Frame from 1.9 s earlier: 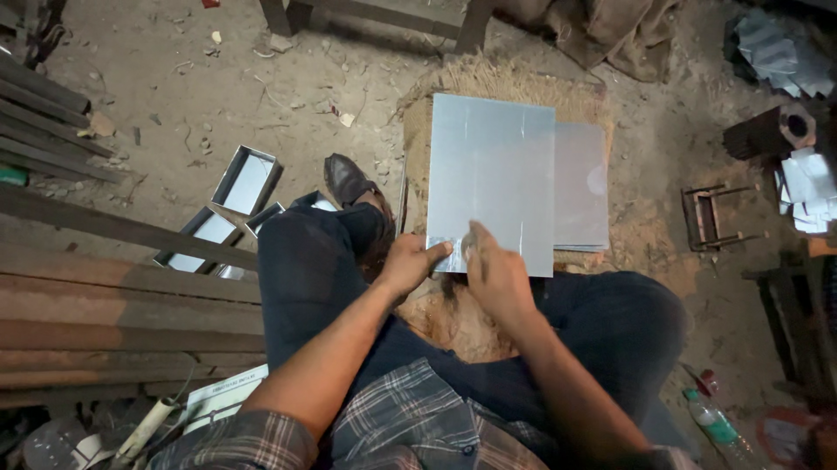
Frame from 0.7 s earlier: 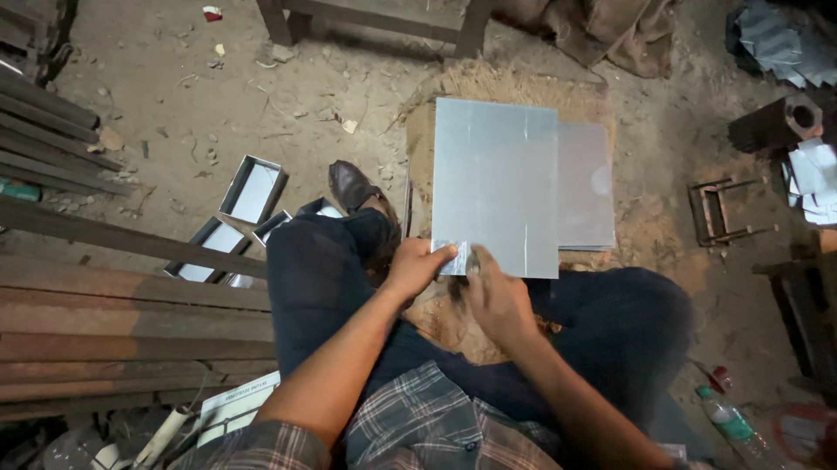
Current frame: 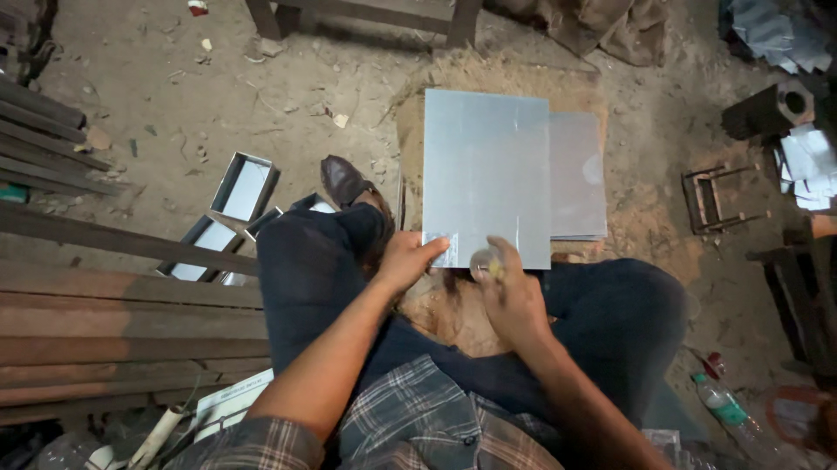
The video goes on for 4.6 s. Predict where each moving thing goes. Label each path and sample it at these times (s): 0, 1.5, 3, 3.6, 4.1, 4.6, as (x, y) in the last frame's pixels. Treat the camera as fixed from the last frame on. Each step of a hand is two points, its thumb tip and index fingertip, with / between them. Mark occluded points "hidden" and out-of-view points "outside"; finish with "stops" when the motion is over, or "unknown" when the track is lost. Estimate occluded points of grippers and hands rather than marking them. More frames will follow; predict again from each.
small cutting disc with yellow label: (487, 266) (474, 229) (453, 227) (440, 224) (429, 224) (428, 225)
right hand: (481, 280)/(490, 246) (475, 230)/(485, 230) (450, 229)/(449, 228) (440, 230)/(442, 226) (431, 229)/(435, 225) (430, 229)/(434, 225)

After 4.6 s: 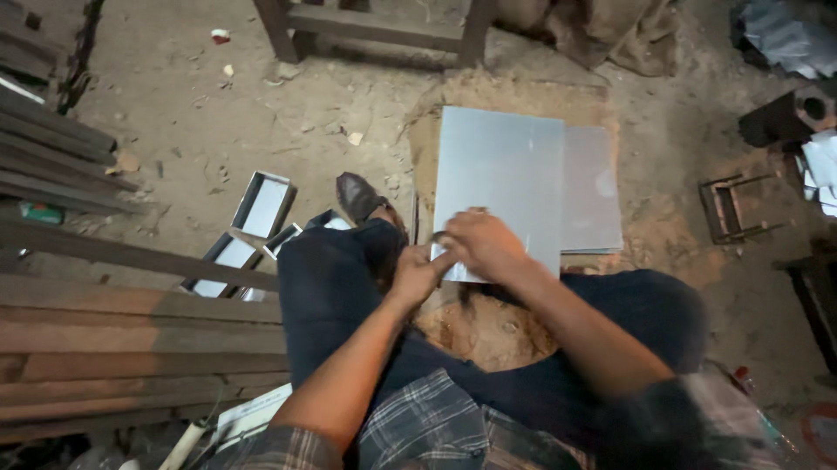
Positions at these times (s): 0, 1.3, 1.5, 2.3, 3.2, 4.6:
grey metal sheet with scored marks: (501, 195) (503, 199) (498, 196) (501, 204) (547, 203) (567, 202)
small square metal template: (449, 262) (455, 267) (450, 263) (455, 276) (397, 227) (400, 221)
small cutting disc with yellow label: (442, 238) (482, 256) (484, 261) (491, 283) (553, 260) (614, 252)
left hand: (455, 254)/(447, 268) (459, 258)/(456, 271) (454, 254)/(455, 264) (449, 277)/(440, 293) (391, 229)/(399, 233) (395, 228)/(401, 238)
right hand: (444, 241)/(448, 238) (477, 253)/(487, 262) (462, 324)/(479, 328) (497, 277)/(483, 282) (555, 261)/(544, 256) (612, 250)/(614, 242)

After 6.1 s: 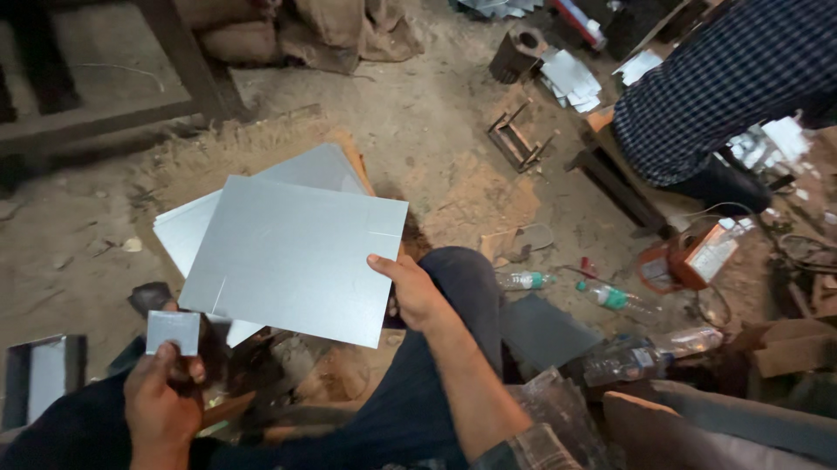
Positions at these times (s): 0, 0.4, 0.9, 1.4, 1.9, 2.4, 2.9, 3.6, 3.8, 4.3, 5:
grey metal sheet with scored marks: (298, 258) (315, 248) (579, 249) (556, 335) (546, 338) (546, 338) (546, 338) (546, 338) (546, 338) hidden hidden
grey metal sheet with half-round smudge: (307, 170) (307, 170) (307, 170) (307, 170) (307, 170) (307, 170) (281, 245) (280, 240) (282, 243) (272, 247) (279, 249)
small square metal template: (173, 333) (153, 349) (162, 353) (143, 355) (147, 352) (202, 351) (198, 345) (194, 342) stops
small cutting disc with yellow label: hidden hidden hidden hidden hidden hidden hidden hidden hidden (395, 260) (409, 243)
left hand: (167, 344)/(181, 324) (144, 363)/(157, 358) (149, 366)/(159, 358) (130, 375)/(143, 363) (136, 369)/(146, 364) (188, 362)/(205, 354) (185, 355)/(204, 347) (179, 353)/(197, 349) (179, 353)/(197, 349) (171, 353)/(182, 350) (177, 347)/(186, 348)
right hand: (371, 256)/(360, 267) (393, 250)/(373, 245) (597, 252)/(590, 260) (597, 349)/(597, 356) (610, 311)/(605, 316) (382, 231)/(375, 217) (363, 253)/(373, 218) (368, 255)/(372, 219) (366, 253)/(366, 222) (374, 246)/(360, 227) (390, 221)/(370, 222)

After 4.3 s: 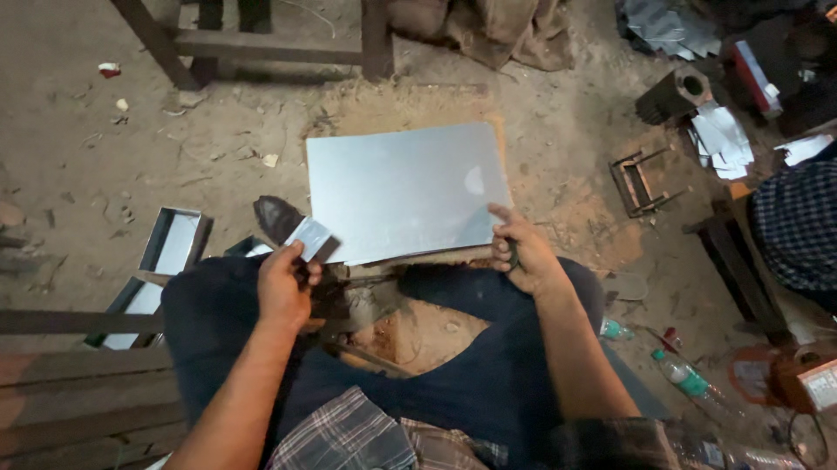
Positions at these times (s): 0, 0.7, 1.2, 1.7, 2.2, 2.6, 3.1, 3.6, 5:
small square metal template: (313, 242) (313, 237) (326, 242) (338, 249) (332, 245) (335, 242) (348, 254) (351, 257) (343, 257)
small cutting disc with yellow label: (510, 251) (531, 241) (524, 236) (520, 235) (516, 237) (514, 241) hidden hidden hidden
left hand: (296, 243)/(304, 244) (301, 240)/(307, 245) (321, 248)/(313, 262) (332, 251)/(326, 262) (326, 248)/(320, 258) (325, 245)/(323, 243) (337, 251)/(334, 252) (341, 258)/(332, 255) (352, 284)/(317, 231)
right hand: (499, 230)/(489, 208) (526, 214)/(501, 207) (519, 206)/(504, 201) (514, 207)/(501, 202) (511, 210)/(498, 206) (505, 214)/(495, 213) (465, 259)/(455, 261) (460, 258)/(452, 256) (462, 252)/(452, 247)

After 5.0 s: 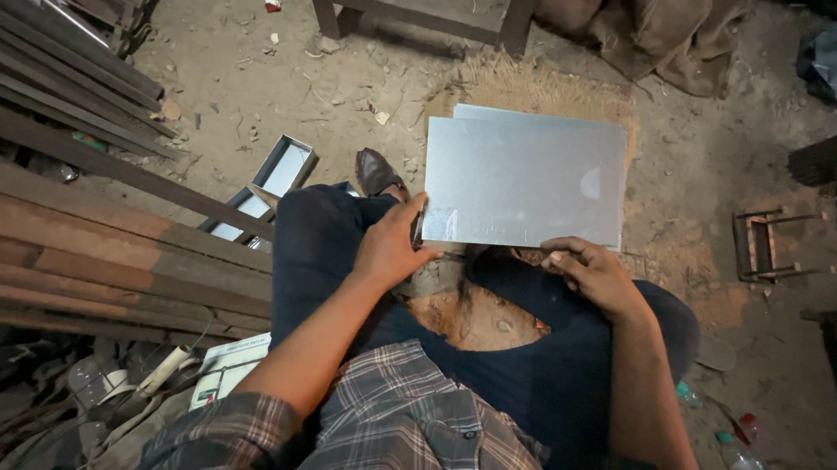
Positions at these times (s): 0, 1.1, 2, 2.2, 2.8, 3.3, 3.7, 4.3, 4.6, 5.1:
left hand: (440, 251)/(423, 192) (435, 243)/(421, 208) (437, 246)/(429, 204) (438, 246)/(429, 203) (438, 245)/(430, 203) (440, 242)/(419, 211) (442, 242)/(426, 226) (441, 241)/(426, 228) (443, 241)/(425, 226) (441, 213)/(419, 240)

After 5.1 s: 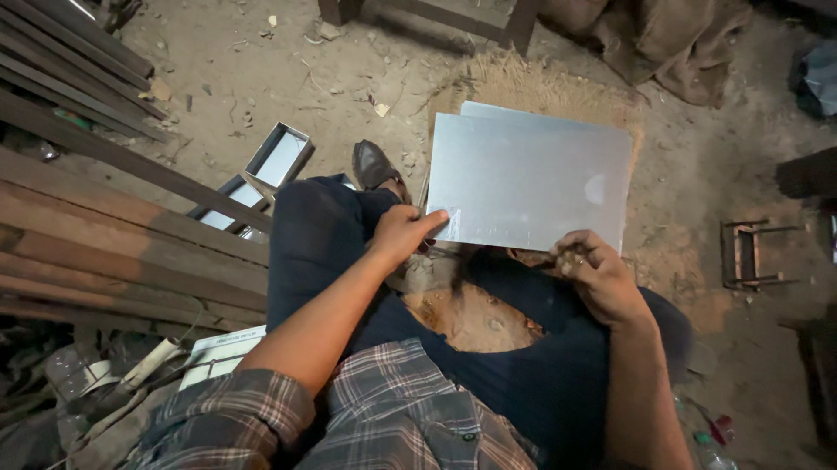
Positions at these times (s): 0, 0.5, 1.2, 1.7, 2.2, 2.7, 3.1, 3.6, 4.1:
small cutting disc with yellow label: (570, 264) (577, 252) (476, 218) (473, 212) (470, 223) (469, 224) (470, 241) (468, 244) (490, 238)
left hand: (445, 213)/(421, 239) (448, 221)/(432, 235) (450, 224)/(436, 236) (451, 227)/(440, 231) (451, 226)/(443, 233) (452, 225)/(443, 234) (455, 223)/(442, 232) stops
right hand: (568, 269)/(561, 244) (585, 231)/(582, 226) (467, 215)/(482, 198) (464, 217)/(475, 193) (467, 224)/(474, 201) (467, 229)/(474, 205) (465, 250)/(473, 225) (463, 248)/(471, 224) (489, 236)/(499, 217)

